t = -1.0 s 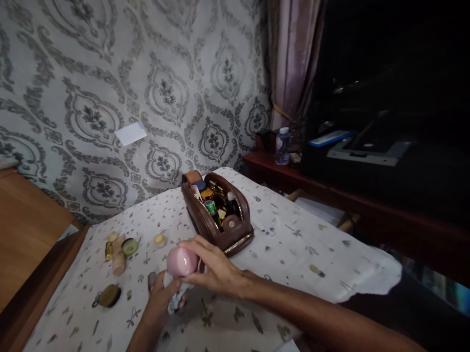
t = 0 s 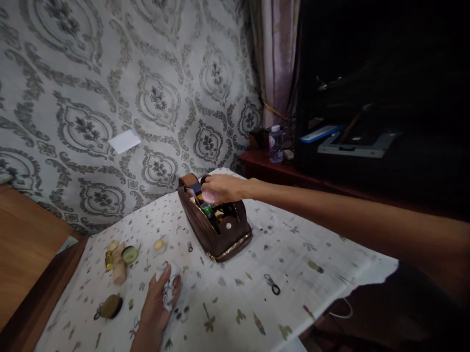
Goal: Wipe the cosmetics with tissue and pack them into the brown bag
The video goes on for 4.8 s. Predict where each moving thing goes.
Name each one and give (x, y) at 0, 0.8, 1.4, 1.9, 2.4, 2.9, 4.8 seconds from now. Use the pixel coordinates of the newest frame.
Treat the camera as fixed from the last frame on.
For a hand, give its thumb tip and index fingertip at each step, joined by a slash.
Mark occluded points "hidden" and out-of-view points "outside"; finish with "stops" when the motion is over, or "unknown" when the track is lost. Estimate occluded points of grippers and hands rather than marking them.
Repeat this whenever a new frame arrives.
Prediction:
white tissue: (169, 284) (177, 286) (182, 286) (126, 271) (132, 268) (137, 266) hidden
green jar with dark lid: (130, 255) (130, 255) (130, 255) (130, 255) (129, 254) (128, 254) (185, 271)
left hand: (173, 266)/(168, 275) (181, 269)/(180, 273) (185, 275)/(188, 283) (130, 259)/(134, 258) (131, 260)/(132, 243) (132, 269)/(136, 252) (179, 274)/(175, 271)

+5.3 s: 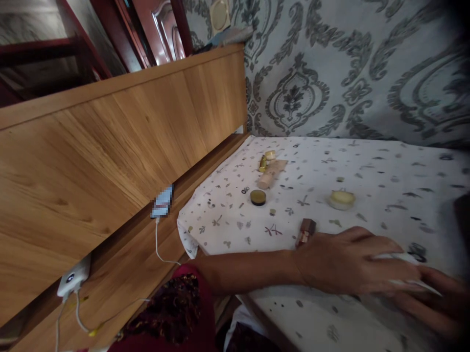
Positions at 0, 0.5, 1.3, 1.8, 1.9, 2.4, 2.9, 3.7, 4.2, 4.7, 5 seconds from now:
white tissue: (400, 269) (395, 267) (373, 260) (366, 259) (374, 259) (367, 251) (376, 251) (393, 264) (374, 262) (400, 265) (387, 262)
green jar with dark lid: hidden hidden (404, 272) (405, 274) (414, 274) (411, 265) (432, 268) (450, 282) (420, 276) (434, 284) (423, 281)
left hand: (403, 281)/(406, 274) (440, 306)/(409, 273) (436, 302)/(384, 261) (437, 304)/(388, 262) (436, 300)/(391, 261) (431, 294)/(393, 254) (419, 279)/(393, 254) (411, 285)/(418, 250) (405, 288)/(405, 245) (419, 283)/(447, 261) (415, 291)/(423, 254)

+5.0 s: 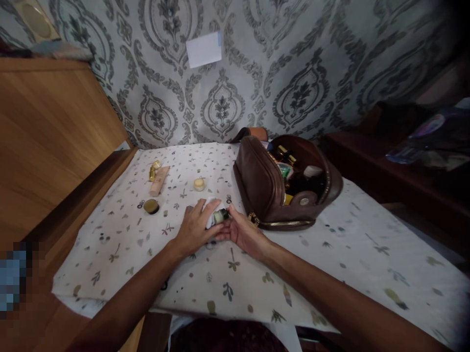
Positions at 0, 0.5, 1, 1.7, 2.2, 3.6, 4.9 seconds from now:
white tissue: (212, 213) (209, 216) (217, 212) (205, 213) (203, 212) (207, 214) (233, 240)
green jar with dark lid: (221, 215) (220, 213) (218, 212) (216, 211) (216, 208) (219, 209) (269, 204)
left hand: (222, 222)/(220, 201) (221, 219)/(222, 204) (222, 223)/(229, 216) (222, 219)/(219, 204) (221, 217)/(216, 210) (206, 212)/(211, 209) (244, 206)/(243, 231)
right hand: (226, 203)/(219, 215) (226, 207)/(220, 207) (227, 202)/(223, 207) (223, 213)/(221, 205) (221, 215)/(221, 201) (224, 211)/(223, 201) (276, 221)/(272, 200)

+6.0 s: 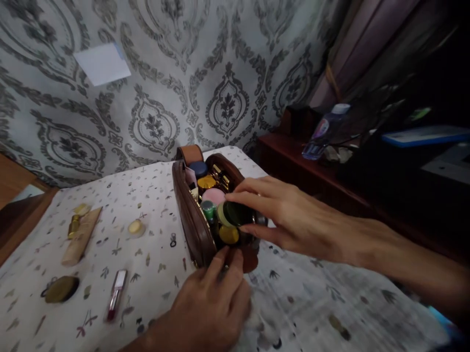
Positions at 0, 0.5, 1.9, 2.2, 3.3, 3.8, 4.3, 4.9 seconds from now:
white tissue: (254, 318) (254, 314) (255, 320) (257, 322) (209, 329) (189, 332) (117, 300) (65, 232)
green jar with dark lid: (233, 213) (232, 220) (224, 229) (225, 230) (225, 225) stops
left hand: (240, 292)/(241, 276) (238, 295)/(239, 281) (233, 293)/(237, 287) (235, 295)/(236, 289) unknown
right hand: (241, 225)/(220, 204) (234, 227)/(228, 220) (232, 230)/(226, 230) (231, 228)/(221, 226) (256, 280)/(234, 268) unknown

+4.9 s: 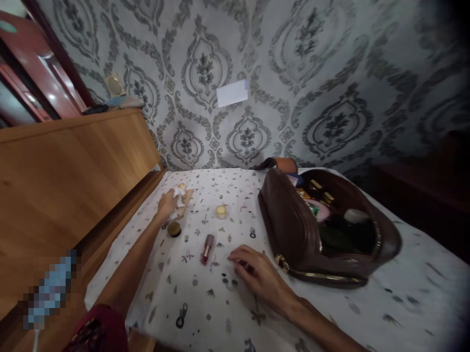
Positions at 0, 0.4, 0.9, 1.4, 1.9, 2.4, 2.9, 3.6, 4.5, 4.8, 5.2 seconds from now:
white tissue: (179, 197) (177, 193) (174, 194) (208, 207) (231, 215) (242, 244) (235, 248) (225, 246) (227, 247) (228, 248) (229, 255)
small jar with yellow lid: (221, 211) (221, 211) (221, 211) (221, 211) hidden hidden hidden (236, 252) stops
left hand: (177, 197)/(176, 196) (181, 194)/(174, 196) (178, 195)/(171, 192) (207, 210)/(204, 209) (233, 217)/(232, 215) (245, 240)/(251, 234) (237, 236)/(242, 229) (232, 227)/(237, 233) (231, 230)/(231, 237) (232, 231)/(232, 237) (233, 238)/(235, 236)
right hand: (239, 261)/(227, 263) (241, 265)/(230, 261) (240, 266)/(230, 263) (241, 269)/(231, 264) (242, 252)/(239, 249) (255, 245)/(246, 242) (245, 245)/(240, 243) (238, 253)/(232, 250) (236, 253)/(237, 246) (241, 251)/(236, 245) (244, 250)/(240, 246)

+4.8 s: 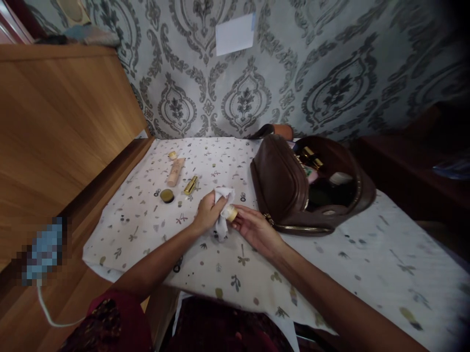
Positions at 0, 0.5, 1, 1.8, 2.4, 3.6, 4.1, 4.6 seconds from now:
white tissue: (222, 209) (223, 216) (229, 223) (236, 209) (224, 209) (174, 187) (227, 206) (213, 188)
dark jar with olive-gold lid: (167, 196) (167, 196) (167, 196) (167, 196) (167, 196) hidden (238, 205) (236, 207)
left hand: (227, 194)/(226, 200) (228, 201)/(230, 199) (231, 196)/(231, 192) (240, 206)/(239, 206) (241, 214)/(235, 212) (171, 198)/(174, 188) (238, 211)/(239, 197) (223, 190)/(222, 178)
right hand: (237, 211)/(231, 206) (240, 209)/(236, 207) (249, 205)/(242, 204) (240, 210)/(243, 204) (234, 222)/(233, 207) (236, 218)/(231, 204) (242, 210)/(231, 204) (241, 214)/(241, 202)

